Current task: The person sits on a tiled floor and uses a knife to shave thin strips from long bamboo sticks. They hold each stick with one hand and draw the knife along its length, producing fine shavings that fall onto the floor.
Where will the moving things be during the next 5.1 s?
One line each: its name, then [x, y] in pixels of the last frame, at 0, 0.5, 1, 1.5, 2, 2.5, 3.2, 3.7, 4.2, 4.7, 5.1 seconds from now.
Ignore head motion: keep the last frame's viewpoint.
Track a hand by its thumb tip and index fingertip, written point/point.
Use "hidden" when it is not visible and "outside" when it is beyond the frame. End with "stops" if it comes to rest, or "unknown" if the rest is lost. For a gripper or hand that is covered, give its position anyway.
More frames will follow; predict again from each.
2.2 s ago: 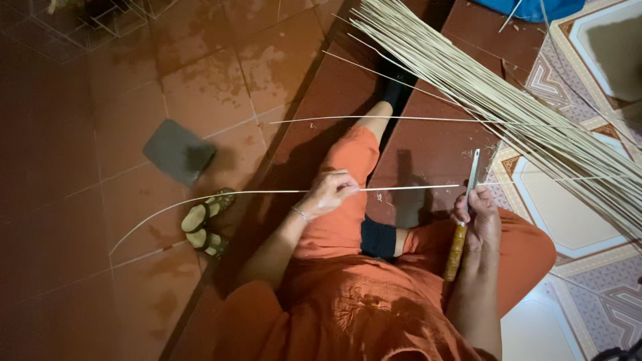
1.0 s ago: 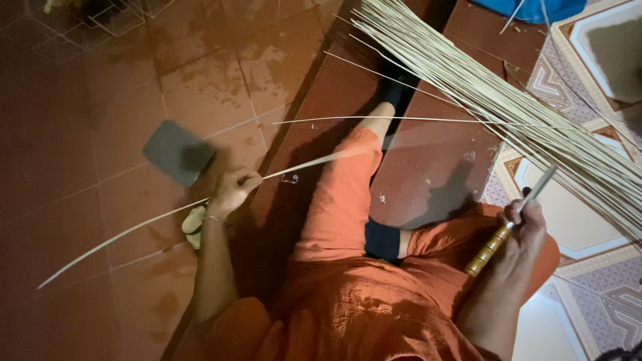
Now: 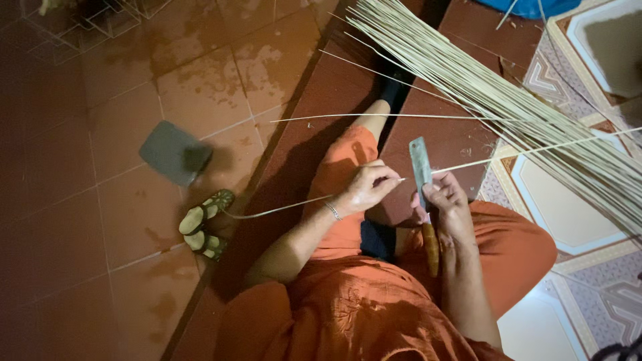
knife with wooden handle: [425, 208] [417, 193] [449, 194] [470, 193] [512, 200] [490, 182] [434, 189] [429, 196] [344, 204] [346, 185] [386, 154]
long thin bamboo strip: [406, 178] [403, 169] [399, 176] [396, 174] [332, 171] [283, 139] [406, 164] [400, 167] [330, 177] [313, 173] [330, 162]
left hand: [397, 181]/[395, 179] [393, 173]/[393, 172] [369, 183]/[371, 181] [315, 188]/[317, 185] [268, 179]/[269, 175] [265, 159]/[265, 154] [359, 175]/[359, 178] [357, 176]/[359, 173] [308, 189]/[310, 185] [284, 198]/[287, 193] [271, 206]/[274, 202]
right hand: [426, 186]/[426, 177] [419, 175]/[418, 170] [455, 176]/[454, 169] [477, 173]/[477, 169] [529, 178]/[528, 174] [507, 156]/[505, 149] [433, 170]/[431, 164] [425, 178]/[422, 156] [335, 188]/[327, 180] [334, 167]/[329, 159] [384, 135]/[383, 130]

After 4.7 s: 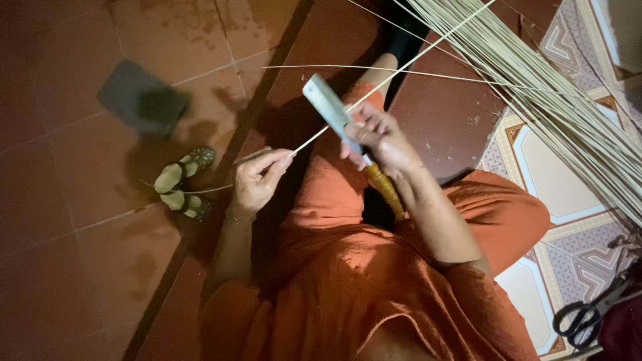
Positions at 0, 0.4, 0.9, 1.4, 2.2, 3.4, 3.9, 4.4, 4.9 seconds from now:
knife with wooden handle: [357, 149] [409, 117] [390, 155] [444, 130] [440, 140] [398, 164] [431, 145] [428, 145] [435, 155]
long thin bamboo strip: [321, 132] [341, 122] [358, 138] [374, 132] [373, 126] [364, 140] [363, 145] [369, 136] [366, 149]
left hand: [287, 159]/[290, 153] [271, 166]/[274, 162] [341, 151]/[347, 147] [316, 165]/[321, 163] [346, 138]/[348, 136] [357, 142]/[361, 143] [346, 154]/[352, 149] [327, 163]/[331, 154] [347, 161]/[353, 157]
right hand: [346, 127]/[341, 118] [408, 94]/[408, 89] [379, 133]/[381, 124] [443, 106]/[445, 99] [437, 120]/[437, 82] [386, 145]/[379, 126] [426, 122]/[425, 114] [423, 119]/[423, 112] [432, 130]/[432, 123]

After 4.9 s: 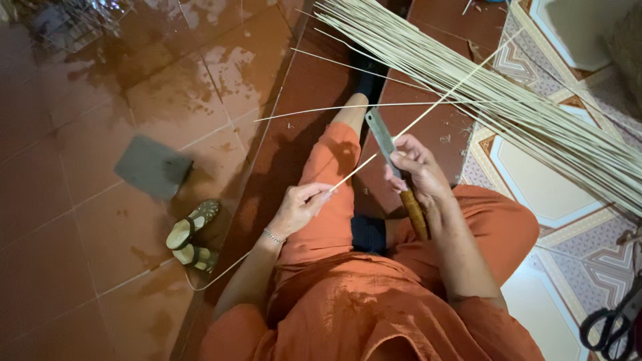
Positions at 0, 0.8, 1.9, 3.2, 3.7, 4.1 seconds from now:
knife with wooden handle: [398, 175] [484, 144] [457, 156] stops
long thin bamboo strip: [341, 182] [250, 189] [391, 172] [78, 46] outside [290, 0]
left hand: [328, 195]/[333, 191] [247, 197]/[249, 192] [378, 181]/[380, 176] [61, 0]/outside outside outside
right hand: [393, 155]/[392, 149] [500, 119]/[498, 121] [390, 179]/[382, 164] [362, 155]/[362, 122] [370, 156]/[375, 118] [395, 172]/[390, 161]

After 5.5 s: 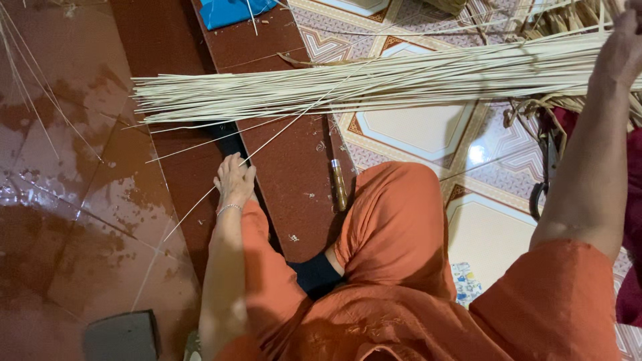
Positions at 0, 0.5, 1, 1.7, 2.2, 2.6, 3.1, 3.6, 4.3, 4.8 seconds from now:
knife with wooden handle: [334, 160] [334, 160] [334, 160] [334, 160] [337, 153] [330, 150] [331, 155] [328, 169] [305, 196] [311, 200]
long thin bamboo strip: [271, 138] [259, 143] [258, 153] [253, 226] [246, 230] [230, 222] [185, 235] [220, 197] [219, 206] [225, 209]
left hand: [254, 168]/[238, 153] [252, 165]/[242, 152] [245, 164]/[245, 163] [255, 230]/[256, 225] [257, 227]/[256, 224] [244, 229]/[246, 224] [213, 261]/[217, 258] [236, 220]/[237, 216] [236, 225]/[239, 221] [241, 224]/[243, 221]

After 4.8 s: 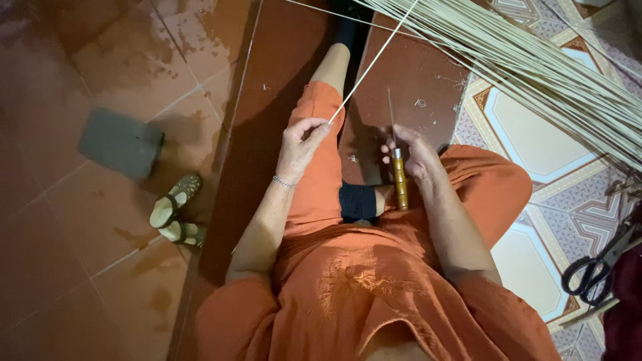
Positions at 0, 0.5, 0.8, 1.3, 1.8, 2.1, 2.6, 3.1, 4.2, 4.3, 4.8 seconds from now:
knife with wooden handle: [396, 149] [366, 151] [364, 152] [371, 146] [350, 154] [348, 161] [370, 148] [392, 134] [385, 144] [388, 144] [406, 134]
long thin bamboo strip: [344, 102] [344, 127] [336, 136] [324, 145] [324, 139] [329, 140] [324, 143] [315, 143] [341, 140] [337, 143] [335, 143]
left hand: [327, 128]/[329, 126] [334, 139]/[334, 136] [322, 151]/[322, 148] [287, 176]/[288, 174] [303, 165]/[307, 155] [320, 148]/[319, 148] [285, 172]/[285, 171] [257, 179]/[258, 178] [304, 160]/[304, 158] [299, 162]/[298, 162] [304, 164]/[305, 160]
right hand: [398, 125]/[386, 130] [357, 136]/[353, 120] [355, 137]/[354, 124] [364, 130]/[365, 116] [342, 139]/[346, 127] [339, 146]/[342, 134] [364, 132]/[366, 120] [388, 118]/[391, 103] [379, 131]/[383, 119] [384, 129]/[387, 118] [402, 118]/[410, 107]

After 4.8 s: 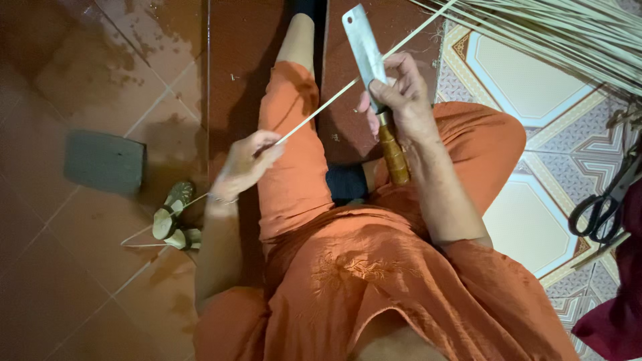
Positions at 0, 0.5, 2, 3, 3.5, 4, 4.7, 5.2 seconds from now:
knife with wooden handle: [377, 97] [362, 116] [363, 130] [350, 143] [358, 135] [378, 118] [400, 95] [414, 86]
long thin bamboo strip: [306, 120] [327, 106] [335, 110] [331, 119] [335, 120] [331, 121] [329, 106] [313, 112]
left hand: [280, 149]/[281, 143] [318, 118]/[319, 116] [326, 120]/[326, 116] [322, 126]/[322, 124] [325, 129]/[325, 126] [297, 146]/[299, 142] [250, 157]/[249, 154] [237, 161]/[237, 157]
right hand: [371, 79]/[377, 65] [354, 98]/[358, 83] [356, 115]/[351, 87] [339, 127]/[334, 115] [352, 117]/[348, 120] [372, 101]/[364, 100] [399, 74]/[390, 69] [413, 63]/[407, 62]

